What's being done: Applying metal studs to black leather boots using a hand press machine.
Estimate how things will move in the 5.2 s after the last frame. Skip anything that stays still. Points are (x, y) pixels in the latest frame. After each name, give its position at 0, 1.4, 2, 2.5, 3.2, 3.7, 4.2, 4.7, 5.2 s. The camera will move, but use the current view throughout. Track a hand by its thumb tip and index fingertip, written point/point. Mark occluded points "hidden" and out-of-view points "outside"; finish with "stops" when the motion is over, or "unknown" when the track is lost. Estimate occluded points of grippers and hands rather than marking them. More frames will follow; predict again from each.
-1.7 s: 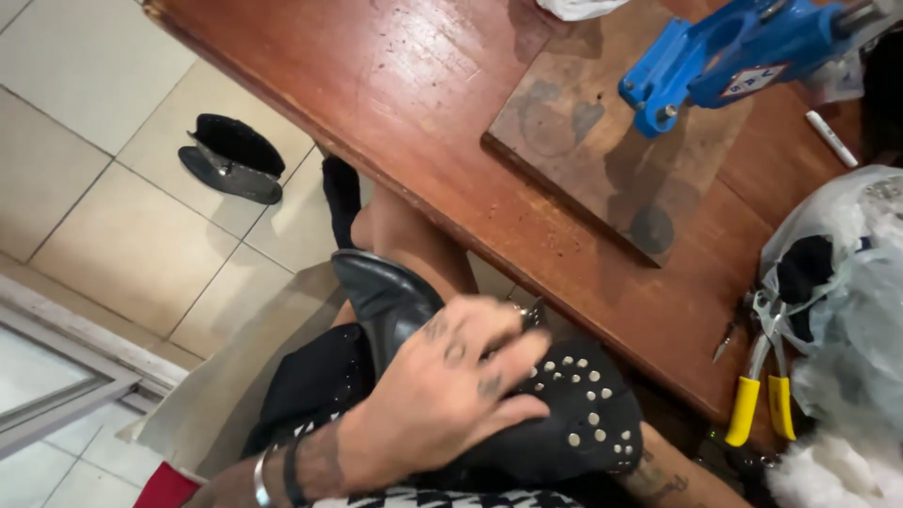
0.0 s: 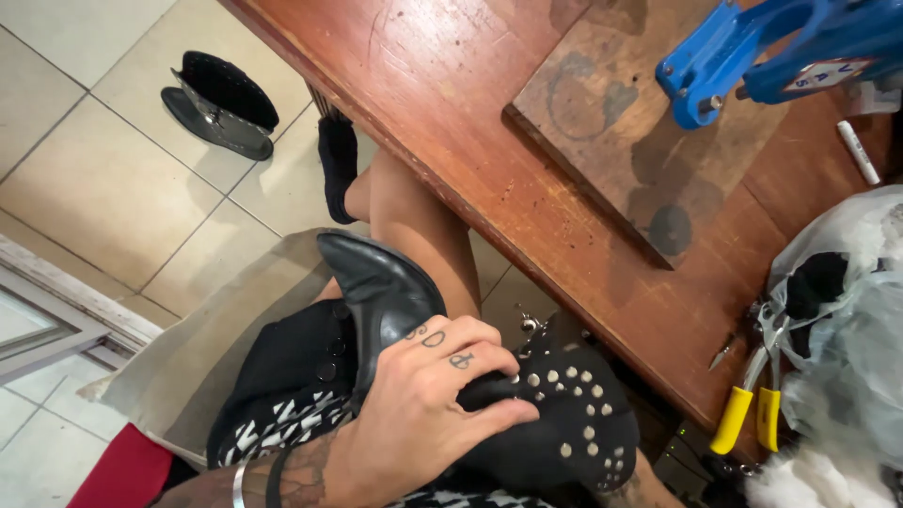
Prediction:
black studded leather boot: (473, 388) (433, 370) hidden hidden (431, 294) (445, 453) (444, 463) outside outside
left hand: (529, 416)/(508, 374) (352, 348)/(356, 310) unknown
right hand: (600, 506)/(513, 474) (527, 97)/(484, 81) outside outside (561, 226)/(592, 215) (486, 489)/outside (481, 499)/outside outside (791, 410)/(760, 358)

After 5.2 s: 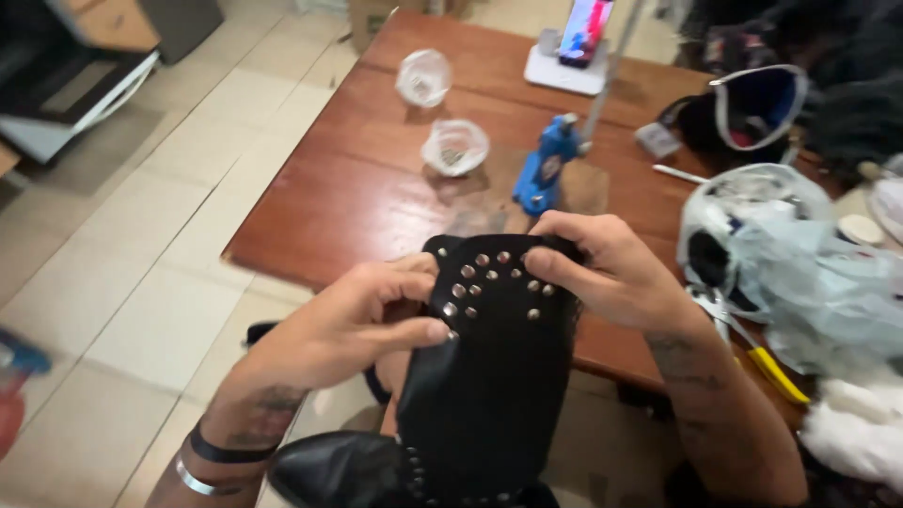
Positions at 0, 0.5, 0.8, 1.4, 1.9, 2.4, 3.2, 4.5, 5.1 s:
black studded leather boot: (480, 402) (540, 333) (544, 290) (547, 269) (551, 261) (552, 259) (542, 239) (545, 256) (552, 263)
metal press lever with blue grip: (614, 63) (614, 63) (614, 63) (614, 63) (614, 63) (614, 63) (637, 43) (638, 20) (633, 39)
left hand: (451, 343)/(456, 333) (556, 248)/(557, 246) (554, 208)/(545, 213) (550, 174)/(540, 167) (547, 166)/(554, 133) (553, 174)/(553, 156) (542, 172)/(541, 157) (544, 184)/(541, 165) (546, 178)/(542, 146)
right hand: (531, 258)/(529, 252) (627, 222)/(614, 242) (616, 178)/(603, 195) (600, 160)/(590, 170) (590, 164)/(581, 172) (586, 168)/(583, 174) outside outside (635, 199)/(647, 182)

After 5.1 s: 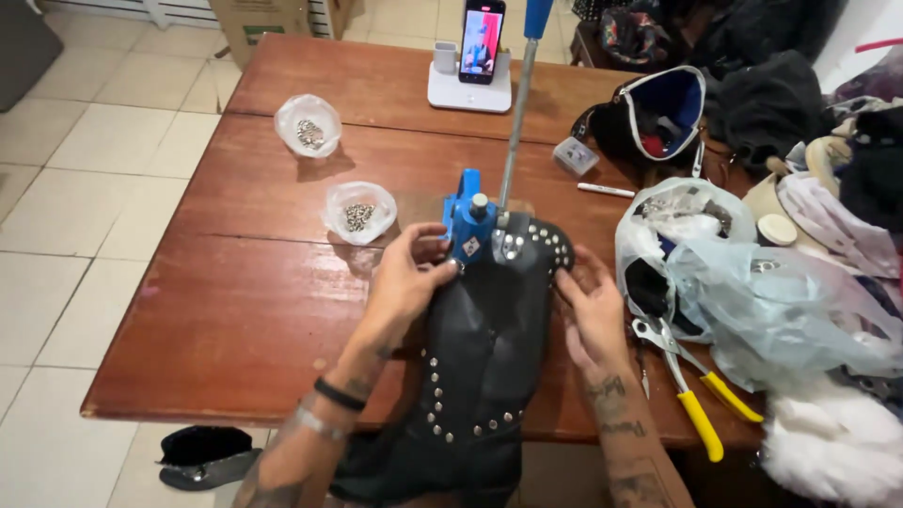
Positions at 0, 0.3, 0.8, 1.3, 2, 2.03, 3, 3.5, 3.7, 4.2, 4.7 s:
black studded leather boot: (480, 367) (472, 396) outside (53, 482) (18, 394) (82, 327) outside outside outside outside outside
left hand: (453, 268)/(441, 228) (428, 283)/(434, 263) (294, 480)/(309, 451) outside outside outside outside outside outside outside outside
right hand: (556, 273)/(564, 247) (541, 291)/(545, 267) (483, 375)/(485, 332) (137, 217)/(93, 169) (27, 52)/(10, 33) (9, 61)/outside (288, 293)/(284, 282) (335, 210)/(341, 208) (328, 207)/(335, 209) (316, 227)/(328, 221) outside

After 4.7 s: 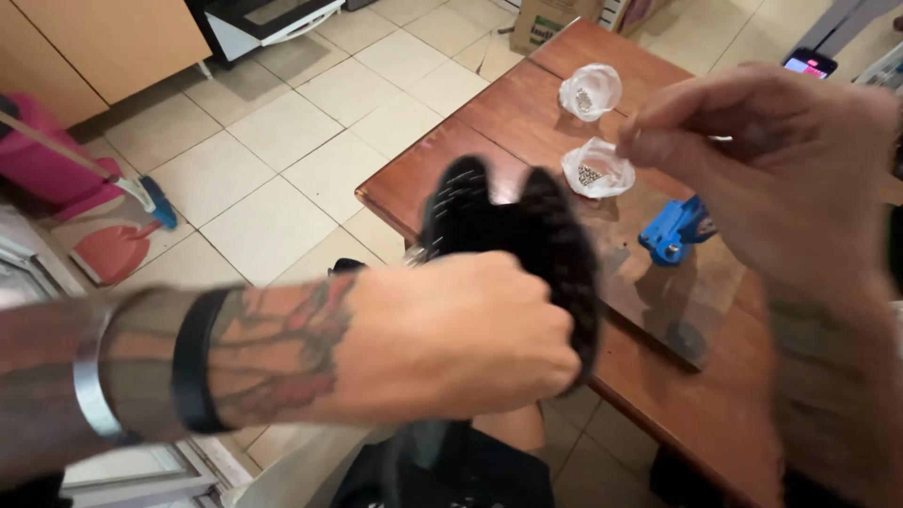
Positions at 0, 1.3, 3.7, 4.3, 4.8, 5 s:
black studded leather boot: (494, 282) (550, 495) hidden hidden hidden hidden
small clear plastic bag of silver studs: (590, 92) (590, 92) (590, 92) (607, 104) (556, 128) (548, 123)
left hand: (488, 386)/(496, 374) outside/(659, 504) (628, 171)/(625, 171) (625, 96)/(634, 96) (571, 117)/(565, 118) (565, 113)/(561, 114)
right hand: (643, 127)/(651, 109) outside unknown

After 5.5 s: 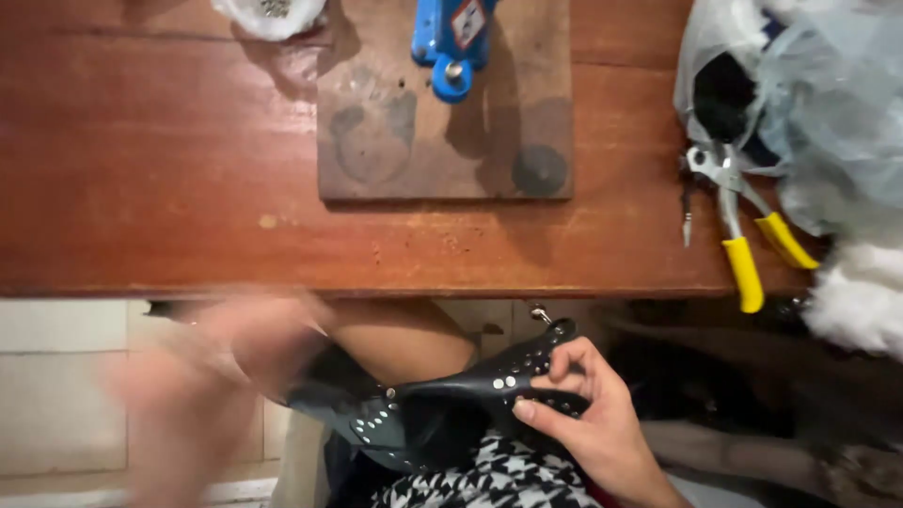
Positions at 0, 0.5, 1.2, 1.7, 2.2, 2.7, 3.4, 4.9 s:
black studded leather boot: (430, 409) (425, 469) (439, 482) (436, 492) outside outside (462, 221) (443, 193)
left hand: (283, 398)/(285, 393) outside outside outside outside (461, 461)/(436, 373) (425, 124)/(399, 90) (414, 36)/(419, 1)
right hand: (523, 411)/(554, 382) outside/(564, 480) outside outside outside (518, 383)/(521, 323) (498, 45)/(497, 50) outside

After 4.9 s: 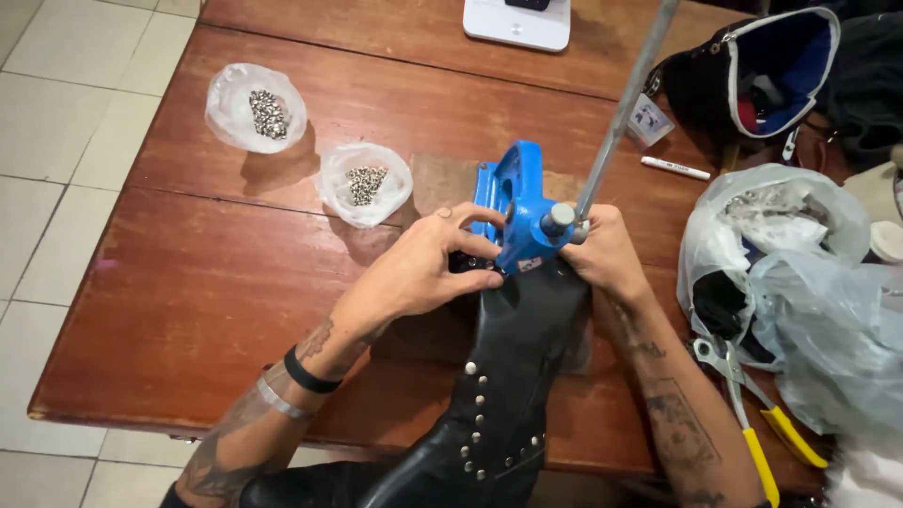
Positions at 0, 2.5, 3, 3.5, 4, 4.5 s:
black studded leather boot: (494, 402) (484, 415) (488, 414) (486, 418) (454, 463) (491, 486)
metal press lever with blue grip: (642, 71) hidden hidden (759, 111) (617, 68) (617, 68)
left hand: (496, 288)/(502, 262) (479, 309)/(493, 279) (481, 305)/(494, 274) (481, 307)/(496, 271) (431, 362)/(447, 287) (453, 424)/(446, 367)

